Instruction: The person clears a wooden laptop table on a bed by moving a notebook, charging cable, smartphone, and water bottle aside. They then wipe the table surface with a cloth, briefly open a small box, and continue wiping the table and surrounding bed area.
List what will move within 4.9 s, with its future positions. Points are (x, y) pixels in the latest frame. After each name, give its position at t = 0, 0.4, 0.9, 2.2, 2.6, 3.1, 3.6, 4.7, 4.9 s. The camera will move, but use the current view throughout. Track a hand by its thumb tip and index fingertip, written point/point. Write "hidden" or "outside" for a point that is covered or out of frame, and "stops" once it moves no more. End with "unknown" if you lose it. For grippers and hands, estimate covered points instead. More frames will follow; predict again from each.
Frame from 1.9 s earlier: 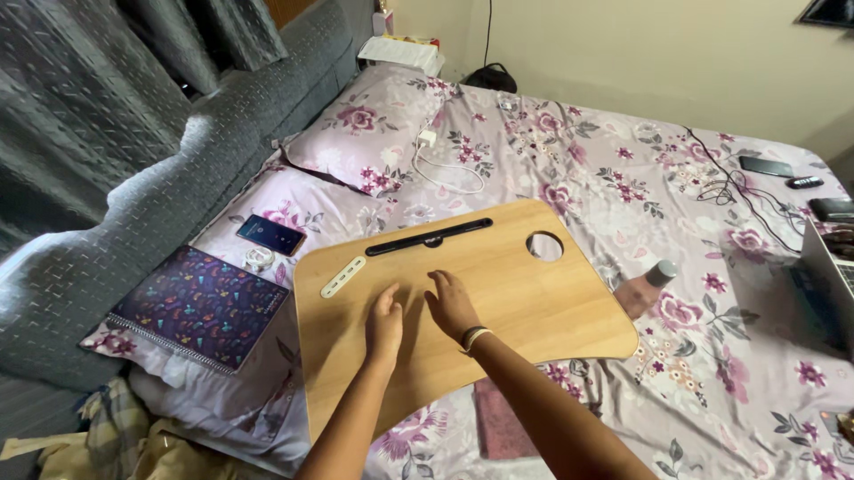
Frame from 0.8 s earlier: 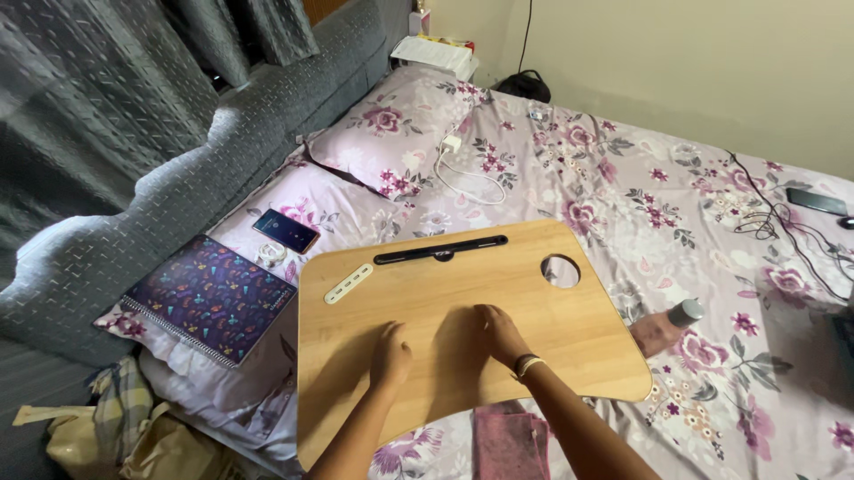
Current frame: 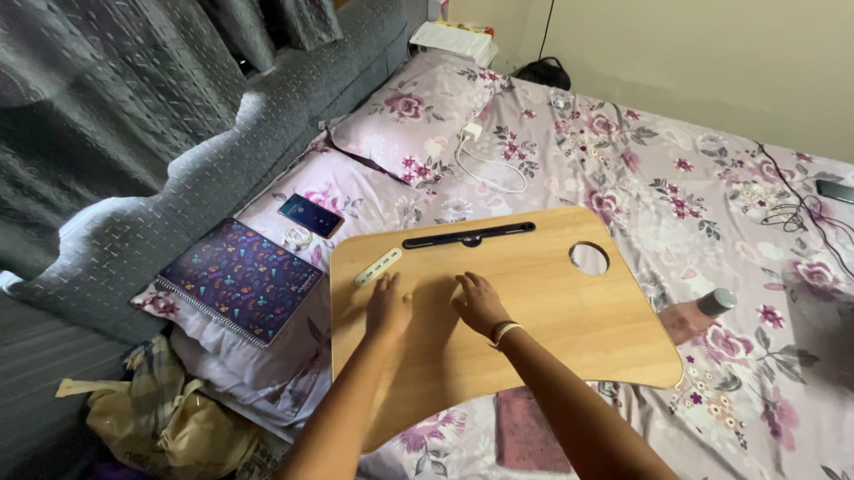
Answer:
pink cloth: (531, 431) (531, 431) (531, 431) (531, 431) (535, 437) (542, 451) (676, 350) (450, 406) outside
left hand: (408, 297)/(396, 276) (387, 329)/(374, 302) (391, 328)/(377, 302) (388, 329)/(371, 304) (390, 328)/(373, 306) (389, 330)/(371, 308) (395, 348)/(385, 322) (374, 367)/(354, 346) (338, 369)/(326, 354)
right hand: (457, 301)/(460, 277) (472, 318)/(474, 292) (472, 323)/(476, 294) (673, 400)/(686, 400) (550, 442)/(582, 441) (549, 461)/(547, 464) (678, 354)/(686, 346) (472, 338)/(465, 327) (445, 411)/(443, 414)

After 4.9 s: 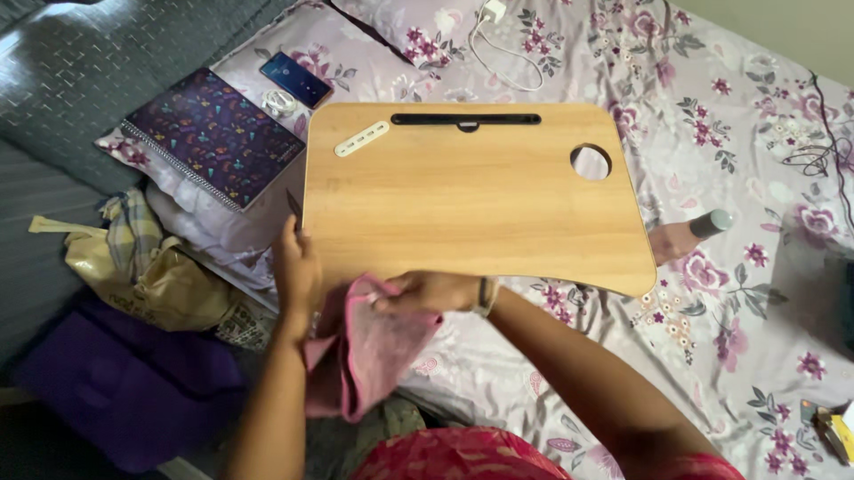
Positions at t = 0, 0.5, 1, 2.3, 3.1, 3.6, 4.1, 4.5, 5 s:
pink cloth: (367, 344) (589, 119) (482, 187) (359, 128) (369, 107) (368, 112) (358, 104) (364, 106) (384, 188)
left hand: (307, 233)/(296, 218) (314, 243)/(302, 225) (308, 237)/(295, 224) (295, 108)/(303, 90) (305, 97)/(314, 85) (271, 92)/(258, 66) (283, 122)/(282, 106) (260, 207)/(250, 196) (316, 218)/(340, 221)
right hand: (408, 285)/(406, 289) (532, 141)/(538, 139) (494, 180)/(492, 182) (394, 118)/(394, 114) (405, 123)/(410, 113) (402, 125)/(407, 113) (392, 112)/(394, 98) (397, 113)/(399, 101) (416, 175)/(413, 169)

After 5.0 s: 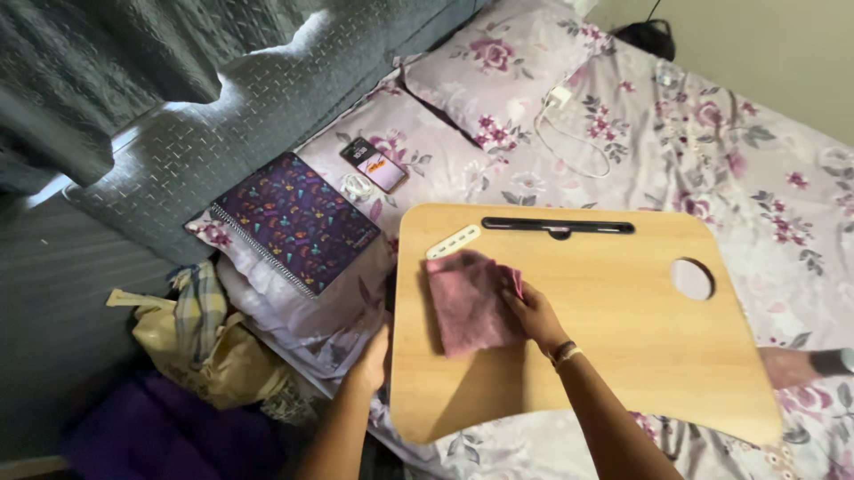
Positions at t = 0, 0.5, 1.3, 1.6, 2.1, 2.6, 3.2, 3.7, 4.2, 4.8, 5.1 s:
pink cloth: (472, 303) (528, 323) (543, 321) (538, 313) stops
smartphone: (374, 165) (374, 165) (374, 165) (374, 165) (374, 165) (377, 162) (380, 167) (361, 150) (421, 259) (534, 432) outside
left hand: (391, 318)/(414, 322) (389, 305)/(409, 309) (394, 305)/(418, 309) (392, 310)/(426, 316) (382, 298)/(396, 304) (370, 282)/(382, 287) (352, 259)/(362, 259) (345, 218)/(360, 213) (384, 273)/(412, 258) (493, 419)/(506, 393) (562, 469)/(574, 448)
right hand: (508, 293)/(503, 284) (564, 328)/(564, 315) (577, 319)/(592, 315) (538, 278)/(547, 257) (409, 193)/(396, 186) (387, 186)/(398, 154) (381, 193)/(401, 160) (366, 187)/(388, 151) (412, 303)/(447, 249) outside/(555, 403) outside/(624, 473)

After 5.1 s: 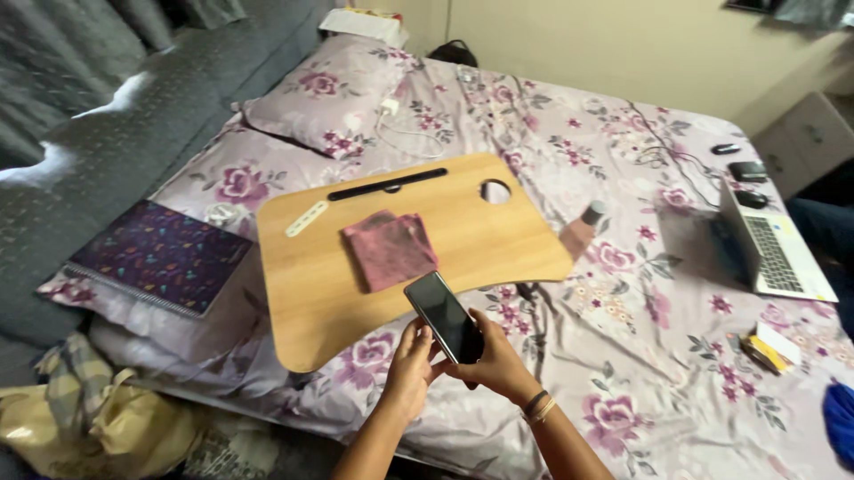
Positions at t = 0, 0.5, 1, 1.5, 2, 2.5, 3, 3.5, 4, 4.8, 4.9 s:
pink cloth: (390, 249) (390, 249) (390, 249) (390, 249) (390, 249) (389, 241) (357, 243) (358, 242) (389, 212) (373, 215) (351, 222)
smartphone: (447, 320) (584, 305) (644, 304) (653, 314) (646, 299) (646, 299) hidden hidden hidden hidden hidden
left hand: (425, 328)/(435, 315) (548, 318)/(555, 311) (591, 335)/(593, 330) (555, 344)/(556, 339) (483, 293)/(482, 287) (327, 307)/(308, 289) (280, 287)/(290, 290) (277, 286)/(293, 284) (271, 265)/(297, 261) (272, 272)/(289, 278) (276, 274)/(294, 277)
right hand: (450, 368)/(466, 311) (572, 342)/(583, 317) (633, 326)/(648, 330) (634, 330)/(652, 326) (534, 271)/(517, 270) (386, 278)/(380, 244) (340, 294)/(335, 255) (344, 278)/(335, 252) (374, 240)/(369, 218) (359, 244)/(352, 222) (343, 251)/(334, 230)

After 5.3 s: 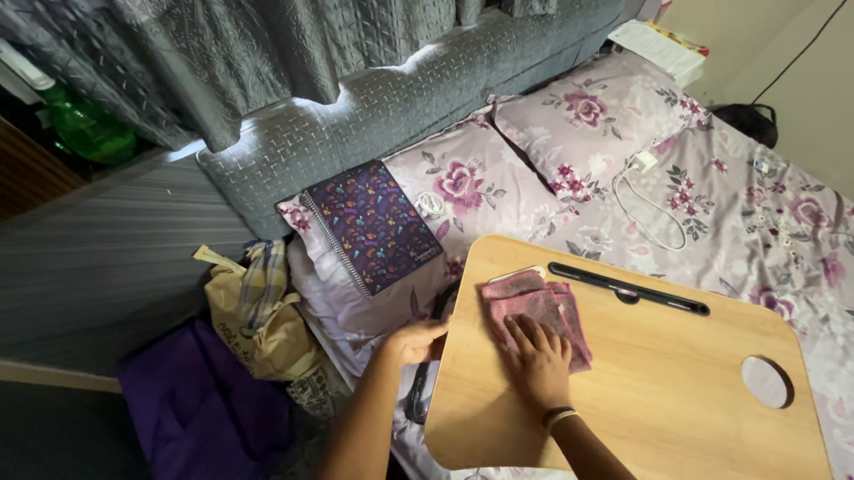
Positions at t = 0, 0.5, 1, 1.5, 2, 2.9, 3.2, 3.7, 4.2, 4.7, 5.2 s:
pink cloth: (538, 320) (538, 323) (538, 323) (539, 322) (545, 324) (577, 318) stops
white plastic drawer: (442, 336) (438, 342) (427, 338) (414, 334) (421, 338) stops
bundled white cable: hidden hidden (419, 324) (419, 324) (418, 315) (426, 304) (434, 311) (437, 252) (448, 217) (462, 195) (457, 193)
left hand: (451, 319)/(464, 327) (449, 321)/(447, 319) (421, 314)/(417, 312) (396, 308)/(391, 306) (418, 319)/(408, 297) (423, 300)/(413, 284) (423, 309)/(423, 294) (411, 281)/(409, 265) (388, 279)/(395, 272) (400, 308)/(407, 305) (417, 309)/(420, 301)
right hand: (505, 346)/(509, 317) (507, 349)/(511, 319) (509, 350)/(512, 320) (510, 351)/(513, 321) (544, 359)/(535, 328) (468, 341)/(464, 326) (446, 344)/(455, 312) (459, 275)/(451, 265) (453, 215)/(449, 221) (457, 211)/(462, 193) (440, 250)/(437, 239)

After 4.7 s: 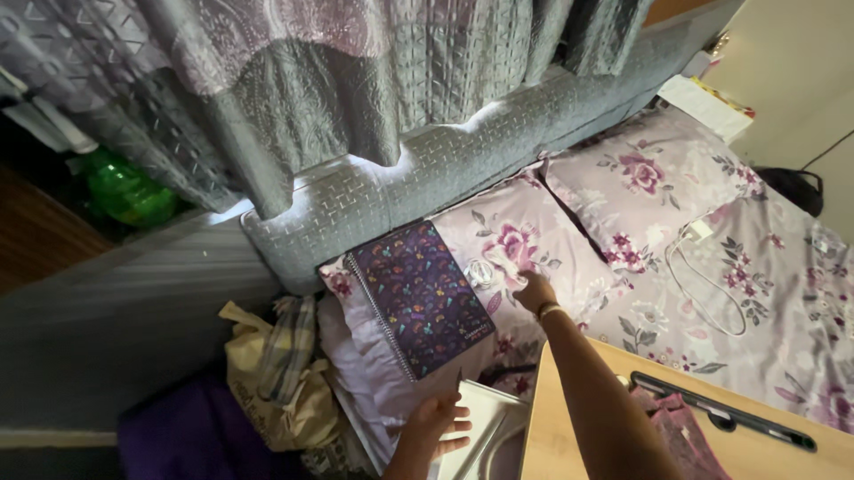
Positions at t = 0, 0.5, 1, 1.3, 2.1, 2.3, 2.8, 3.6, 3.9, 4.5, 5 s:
thin grey pen: hidden hidden (485, 432) (483, 433) (485, 374) (496, 372) (492, 304) (498, 278) stops
white flexible USB lamp: (492, 443) (492, 443) (492, 443) (492, 443) (492, 443) (492, 443) (492, 443) (492, 443) (492, 444) (459, 430) (471, 377)
left hand: (452, 411)/(456, 403) (475, 419)/(476, 406) (462, 449)/(471, 425) (461, 444)/(467, 437) (486, 385)/(485, 374) (484, 381)/(485, 375) (482, 413)/(483, 404) (474, 413)/(471, 399) (497, 451)/(489, 427) (464, 416)/(465, 414) (470, 383)/(471, 374)
right hand: (510, 290)/(516, 269) (502, 349)/(497, 334) (513, 428)/(508, 410) (507, 441)/(502, 427) (512, 447)/(507, 419) (519, 433)/(512, 411) (509, 340)/(504, 331) (524, 311)/(520, 303) (530, 376)/(525, 363) (532, 431)/(527, 413) (506, 445)/(491, 437)

